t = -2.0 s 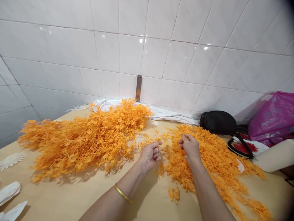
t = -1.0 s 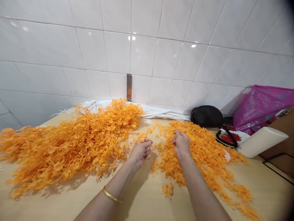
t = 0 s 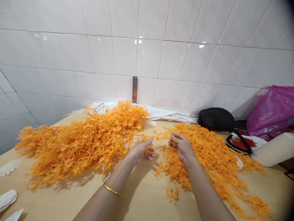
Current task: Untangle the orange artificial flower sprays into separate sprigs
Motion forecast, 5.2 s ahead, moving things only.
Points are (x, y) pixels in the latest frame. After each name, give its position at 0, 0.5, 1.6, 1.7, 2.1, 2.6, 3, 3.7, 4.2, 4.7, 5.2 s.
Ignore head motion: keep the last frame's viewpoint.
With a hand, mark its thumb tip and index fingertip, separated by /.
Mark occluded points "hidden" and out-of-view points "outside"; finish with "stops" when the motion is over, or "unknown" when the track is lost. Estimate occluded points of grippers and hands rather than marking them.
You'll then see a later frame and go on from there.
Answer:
small orange flower spray: (149, 149) (157, 140) (150, 145) (151, 145) (152, 143) (145, 139) (146, 141) (146, 141) (146, 146) (147, 145) (156, 152)
left hand: (154, 139)/(152, 145) (158, 133)/(160, 147) (153, 136)/(152, 138) (153, 136)/(152, 137) (147, 135)/(148, 136) (143, 132)/(144, 133) (144, 134)/(144, 134) (143, 131)/(145, 130) (146, 135)/(146, 135) (147, 136)/(145, 138) (159, 146)/(159, 147)
right hand: (170, 135)/(174, 135) (165, 139)/(164, 134) (155, 142)/(154, 145) (154, 140)/(154, 144) (156, 139)/(158, 140) (160, 134)/(161, 140) (152, 140)/(152, 143) (150, 142)/(151, 141) (144, 149)/(150, 151) (164, 157)/(164, 157) (158, 149)/(153, 143)

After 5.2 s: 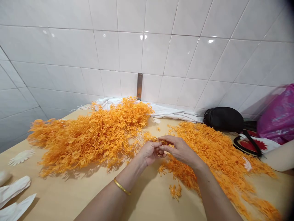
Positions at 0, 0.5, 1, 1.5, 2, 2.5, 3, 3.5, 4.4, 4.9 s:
small orange flower spray: (160, 149) (157, 150) (131, 124) (142, 127) (157, 143) (157, 141) (159, 146) (159, 149) (158, 146) (159, 143)
left hand: (163, 143)/(163, 145) (162, 136)/(164, 139) (130, 113)/(135, 120) (148, 128)/(150, 130) (163, 149)/(162, 148) (156, 137)/(157, 139) (163, 142)/(160, 141) (165, 145)/(160, 145) (159, 139)/(156, 139) (160, 149)/(156, 139)
right hand: (162, 146)/(158, 140) (178, 131)/(177, 134) (134, 168)/(132, 171) (161, 150)/(163, 156) (160, 139)/(159, 140) (167, 136)/(168, 140) (161, 137)/(160, 141) (163, 136)/(163, 141) (158, 141)/(163, 145) (161, 141)/(160, 138)

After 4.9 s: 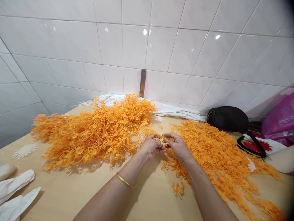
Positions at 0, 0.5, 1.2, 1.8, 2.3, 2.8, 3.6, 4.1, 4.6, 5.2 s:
small orange flower spray: (162, 141) (162, 144) (162, 143) (163, 145) (161, 141) (165, 149) (167, 145) (164, 146) hidden hidden
tangled orange flower spray with long stem: hidden hidden hidden hidden hidden hidden hidden hidden (168, 148) (169, 135)
left hand: (163, 147)/(160, 137) (164, 146)/(160, 140) (161, 142)/(159, 139) (165, 147)/(161, 144) (164, 145)/(164, 144) (173, 162)/(173, 159) (170, 145)/(170, 143) (166, 142)/(165, 142) (170, 145)/(171, 146) (170, 146)/(173, 145)
right hand: (164, 139)/(163, 136) (163, 140)/(163, 140) (163, 139)/(166, 141) (163, 138)/(166, 142) (167, 138)/(164, 140) (192, 135)/(190, 137) (167, 136)/(167, 139) (166, 135)/(168, 140) unknown

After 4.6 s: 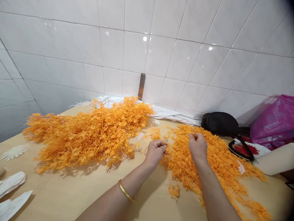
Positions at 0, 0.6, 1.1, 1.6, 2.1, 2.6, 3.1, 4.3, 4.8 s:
tangled orange flower spray with long stem: (164, 150) (166, 137) (171, 141) (165, 136) (162, 139) (160, 139) (162, 137) (158, 142) (156, 138)
left hand: (167, 147)/(168, 148) (167, 148)/(169, 147) (156, 136)/(156, 123) (165, 136)/(163, 133) (161, 142)/(161, 135) (161, 135)/(157, 134) (165, 140)/(161, 136) (162, 137)/(160, 133) (155, 133)/(156, 131)

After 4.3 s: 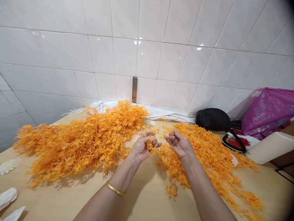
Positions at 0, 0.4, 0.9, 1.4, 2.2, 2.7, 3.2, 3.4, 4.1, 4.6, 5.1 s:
tangled orange flower spray with long stem: (152, 144) (150, 141) (156, 137) (152, 141) (155, 139) (148, 140) (148, 143) (148, 139) (157, 141) (152, 139) (150, 140)
left hand: (155, 139)/(154, 135) (149, 135)/(150, 133) (151, 133)/(154, 134) (152, 133)/(156, 136) (149, 134)/(150, 136) (144, 134)/(144, 134) (146, 135)/(147, 136) (139, 130)/(143, 132) (157, 139)/(158, 140) (148, 135)/(147, 136) (149, 134)/(151, 132)
right hand: (171, 130)/(173, 135) (176, 131)/(174, 130) (164, 133)/(166, 136) (156, 141)/(151, 136) (166, 133)/(166, 136) (184, 131)/(187, 132) (165, 132)/(167, 133) (160, 136)/(163, 142) (160, 135)/(161, 138) (162, 136)/(165, 139) (148, 144)/(149, 145)

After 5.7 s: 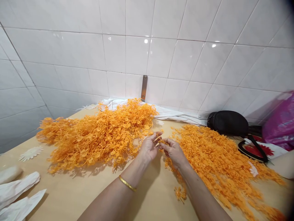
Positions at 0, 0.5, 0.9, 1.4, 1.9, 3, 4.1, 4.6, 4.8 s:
tangled orange flower spray with long stem: (159, 141) (159, 142) (165, 144) (168, 143) (172, 140) (164, 140) (166, 142) (162, 143) (161, 145)
left hand: (157, 133)/(159, 133) (155, 132)/(157, 133) (169, 142)/(171, 147) (166, 136)/(167, 144) (160, 130)/(164, 136) (164, 136)/(166, 138) (166, 140)/(166, 141) (164, 138)/(162, 137) (164, 138)/(162, 136)
right hand: (159, 143)/(159, 143) (161, 147)/(166, 155) (184, 140)/(183, 139) (170, 138)/(168, 141) (175, 134)/(176, 136) (170, 137)/(169, 137) (170, 136)/(173, 141) (179, 136)/(178, 135) (165, 140)/(166, 143)

